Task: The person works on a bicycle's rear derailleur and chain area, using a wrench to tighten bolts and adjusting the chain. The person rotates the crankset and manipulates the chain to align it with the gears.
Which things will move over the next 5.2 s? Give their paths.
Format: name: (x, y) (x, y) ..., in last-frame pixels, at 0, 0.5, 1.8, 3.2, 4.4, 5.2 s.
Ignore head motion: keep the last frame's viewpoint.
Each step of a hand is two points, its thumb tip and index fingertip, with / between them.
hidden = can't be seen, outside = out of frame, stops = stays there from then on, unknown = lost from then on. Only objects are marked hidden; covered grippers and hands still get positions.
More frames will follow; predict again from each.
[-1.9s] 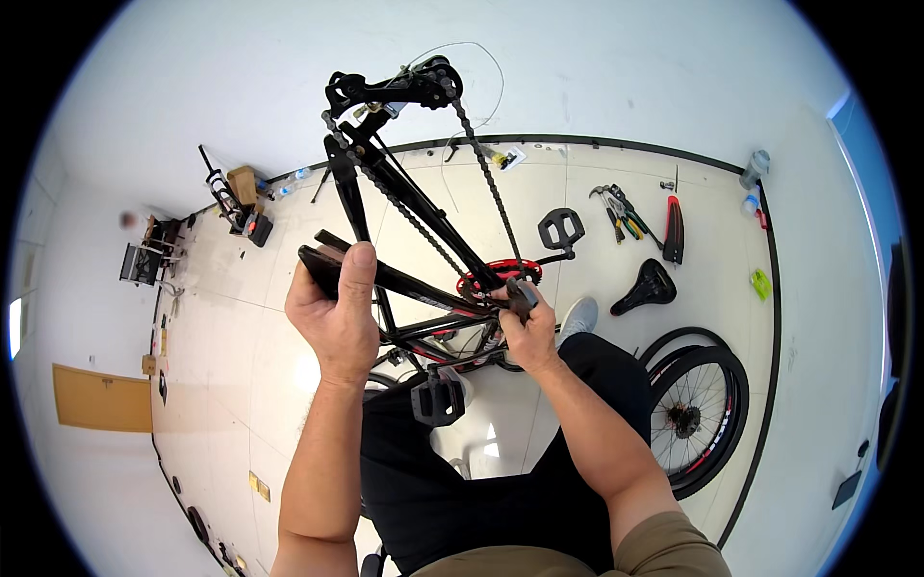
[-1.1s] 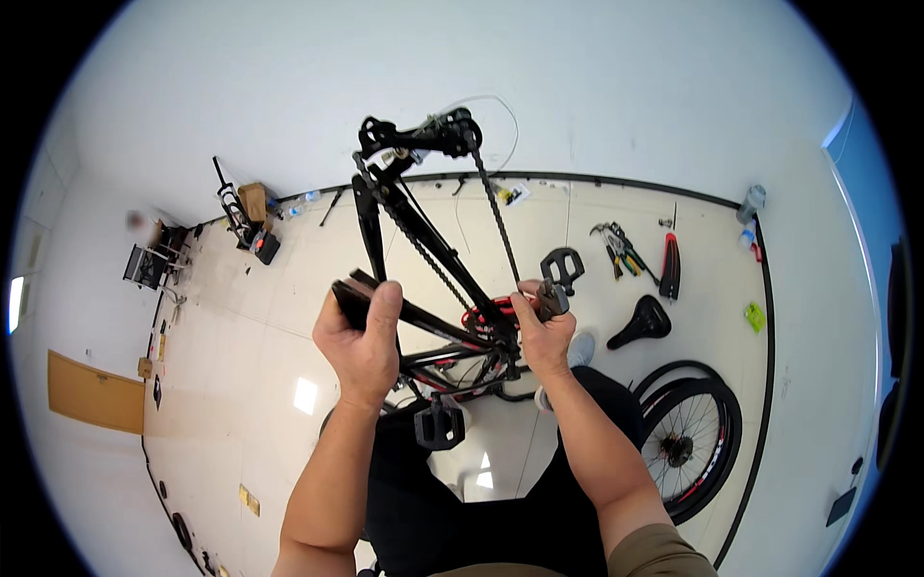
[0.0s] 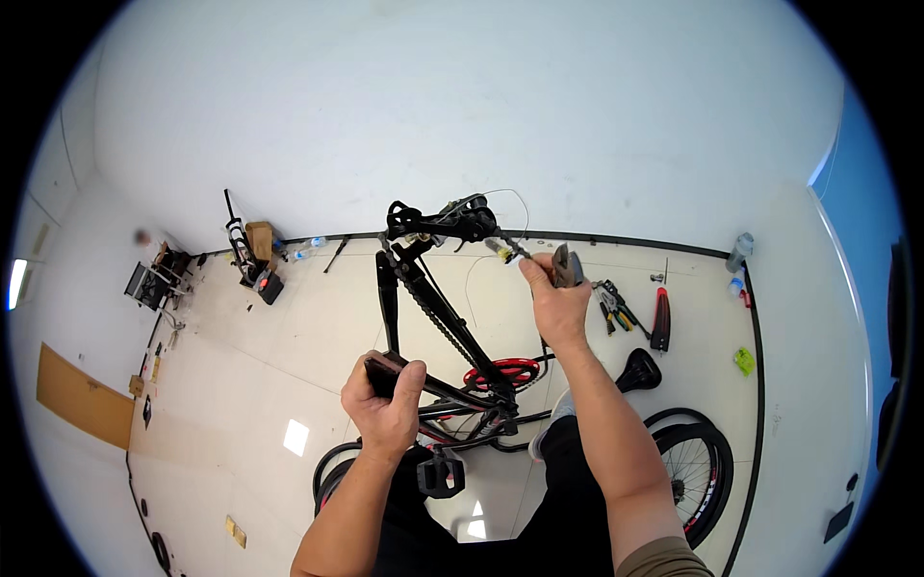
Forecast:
black bicycle frame: (455, 395) (448, 388) (419, 329) (418, 332) stops
adjustable wrench: (566, 270) (555, 297) (543, 238) (563, 339) (544, 250) (557, 296)
bicycle chain: (521, 252) (525, 268) (513, 289) (547, 272) (523, 293) (526, 267)
left hand: (418, 359)/(401, 381) (434, 350)/(415, 372) (438, 351)/(422, 355) (444, 349)/(424, 367) (447, 357)/(419, 381) (451, 360)/(423, 379)
right hand: (524, 262)/(526, 265) (528, 305)/(538, 306) (501, 250)/(516, 241) (547, 348)/(560, 349) (509, 254)/(518, 246) (524, 296)/(538, 291)

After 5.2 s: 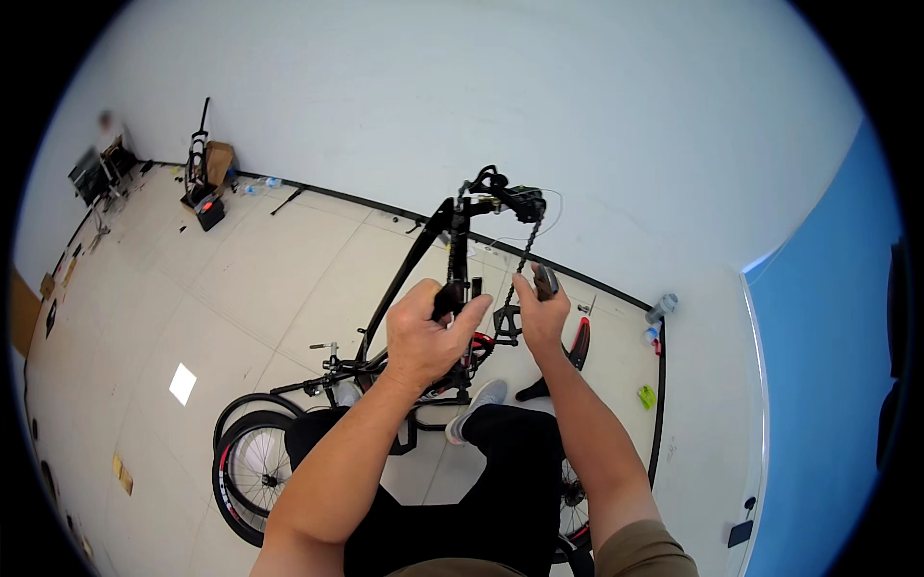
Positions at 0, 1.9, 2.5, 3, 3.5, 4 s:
black bicycle frame: (456, 274) (457, 276) (458, 278) (458, 341) (463, 348) (438, 352)
adjustable wrench: (544, 284) (538, 267) (535, 280) (534, 352) (504, 337) (492, 338)
bicycle chain: (525, 254) (530, 243) (530, 249) (506, 269) (477, 271) (469, 267)
left hand: (484, 302)/(448, 314) (480, 299)/(448, 313) (478, 298)/(448, 312) (465, 299)/(443, 311) (433, 297)/(422, 292) (389, 391)/(384, 371)
right hand: (519, 276)/(527, 276) (519, 263)/(521, 268) (515, 278)/(518, 284) (519, 340)/(512, 341) (484, 342)/(484, 336) (474, 342)/(476, 341)

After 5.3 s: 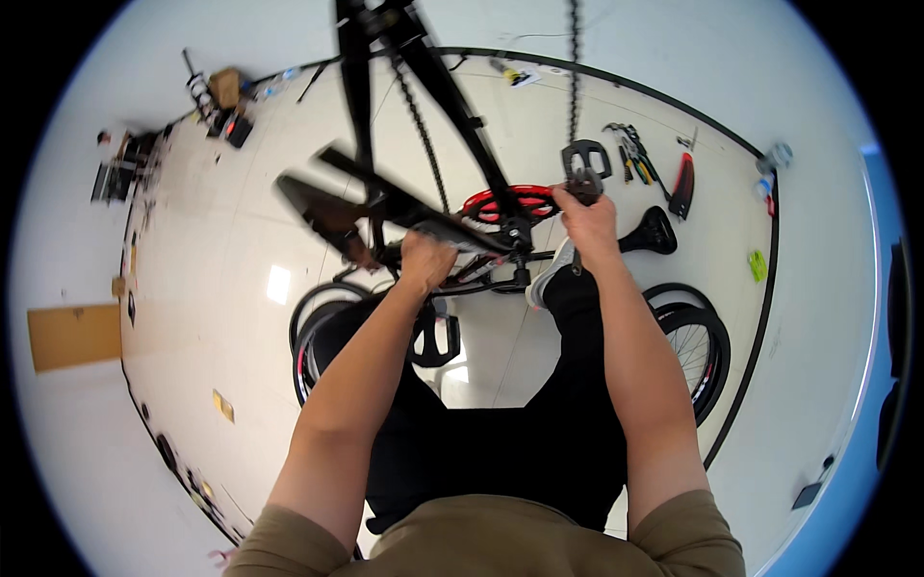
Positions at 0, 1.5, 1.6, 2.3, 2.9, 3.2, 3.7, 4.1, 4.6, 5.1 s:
black bicycle frame: (419, 213) (497, 155) (497, 155) (498, 150) (493, 143) (491, 136) (489, 130) (491, 132) (489, 132) (442, 203)
adjustable wrench: (583, 195) (596, 202) (596, 202) (596, 200) (596, 199) (596, 197) (595, 198) (595, 197) (595, 194) (604, 194)
bicycle chain: (575, 94) outside outside outside outside (636, 21) (630, 46) (641, 12) (632, 47) (597, 99)
left hand: (459, 229)/(451, 226) (487, 221)/(475, 218) (485, 221)/(473, 218) (475, 221)/(469, 219) (474, 221)/(471, 220) (473, 219)/(471, 215) (477, 217)/(471, 218) (476, 216)/(473, 218) (481, 218)/(473, 214) (471, 220)/(459, 219)

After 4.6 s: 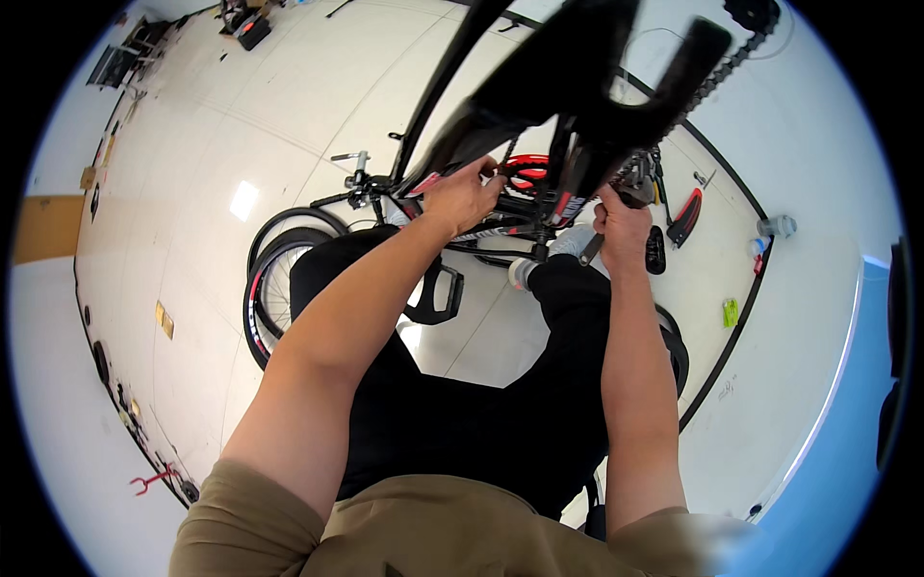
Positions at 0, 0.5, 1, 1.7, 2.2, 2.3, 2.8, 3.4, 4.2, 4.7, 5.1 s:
black bicycle frame: (541, 98) (460, 152) (455, 155) (460, 149) (459, 149) (459, 145) (469, 143) (470, 141) (468, 141) (479, 136) (491, 132)
bicycle chain: (715, 82) (655, 109) (643, 106) (624, 110) (645, 116) (644, 113) (644, 112) (638, 116) (638, 118) stops
left hand: (502, 180)/(491, 173) (486, 179)/(472, 175) (485, 180)/(468, 174) (484, 179)/(468, 176) (487, 180)/(468, 175) (485, 180)/(466, 175) (490, 179)/(471, 174) (490, 178)/(470, 174) (489, 180)/(471, 175) (493, 179)/(474, 173) (492, 175)/(480, 171)
right hand: (599, 181)/(602, 180) (605, 181)/(604, 182) (595, 196)/(594, 191) (584, 187)/(589, 190) (603, 192)/(608, 195) (600, 190)/(606, 195) (598, 192)/(602, 195) (594, 198)/(595, 194) (589, 203)/(590, 201) stops

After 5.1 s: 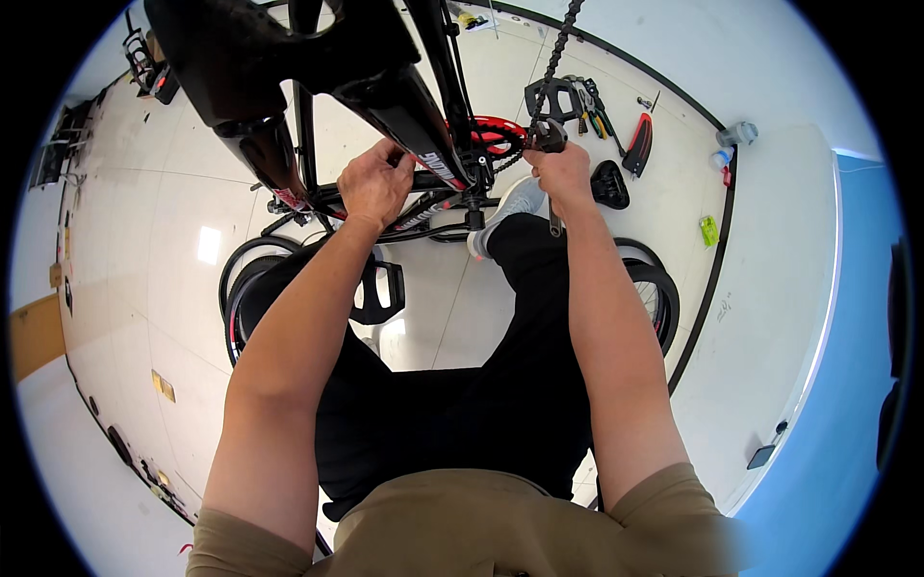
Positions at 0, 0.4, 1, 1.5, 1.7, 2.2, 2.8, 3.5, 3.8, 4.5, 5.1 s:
adjustable wrench: (547, 143) (547, 143) (552, 142) (548, 140) (553, 139) (551, 134) (566, 137) (553, 139) stops
right hand: (525, 153)/(530, 153) (526, 151)/(530, 151) (526, 151)/(531, 147) (528, 151)/(532, 146) (529, 147)/(532, 140) (520, 137)/(523, 128) (536, 135)/(539, 132) (530, 144)/(536, 139) stops

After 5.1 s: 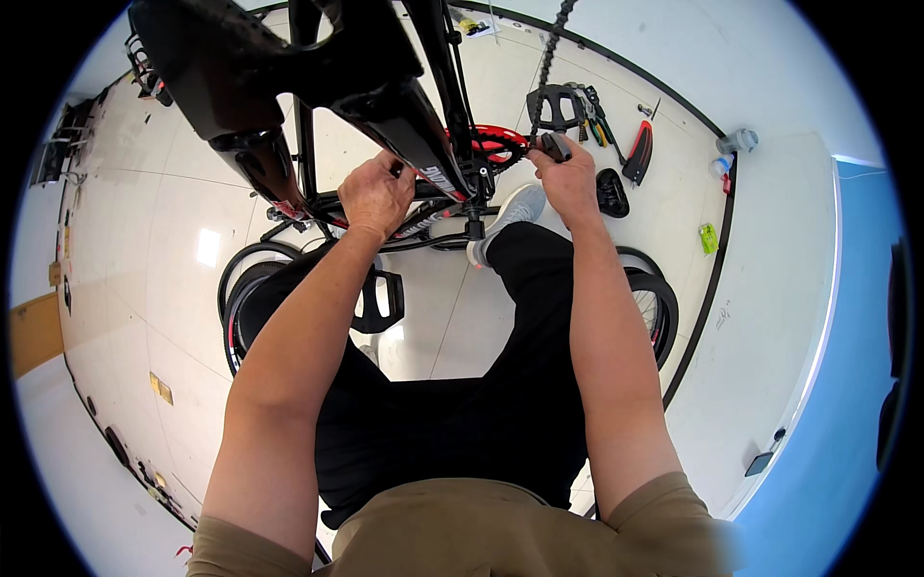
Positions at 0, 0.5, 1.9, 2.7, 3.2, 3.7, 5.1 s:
black bicycle frame: (401, 124) (395, 125) (408, 105) (419, 103) (421, 103) (424, 102) (413, 113)
bicycle chain: (546, 65) (576, 67) (553, 80) (547, 83) (550, 79) (545, 81) (570, 66)

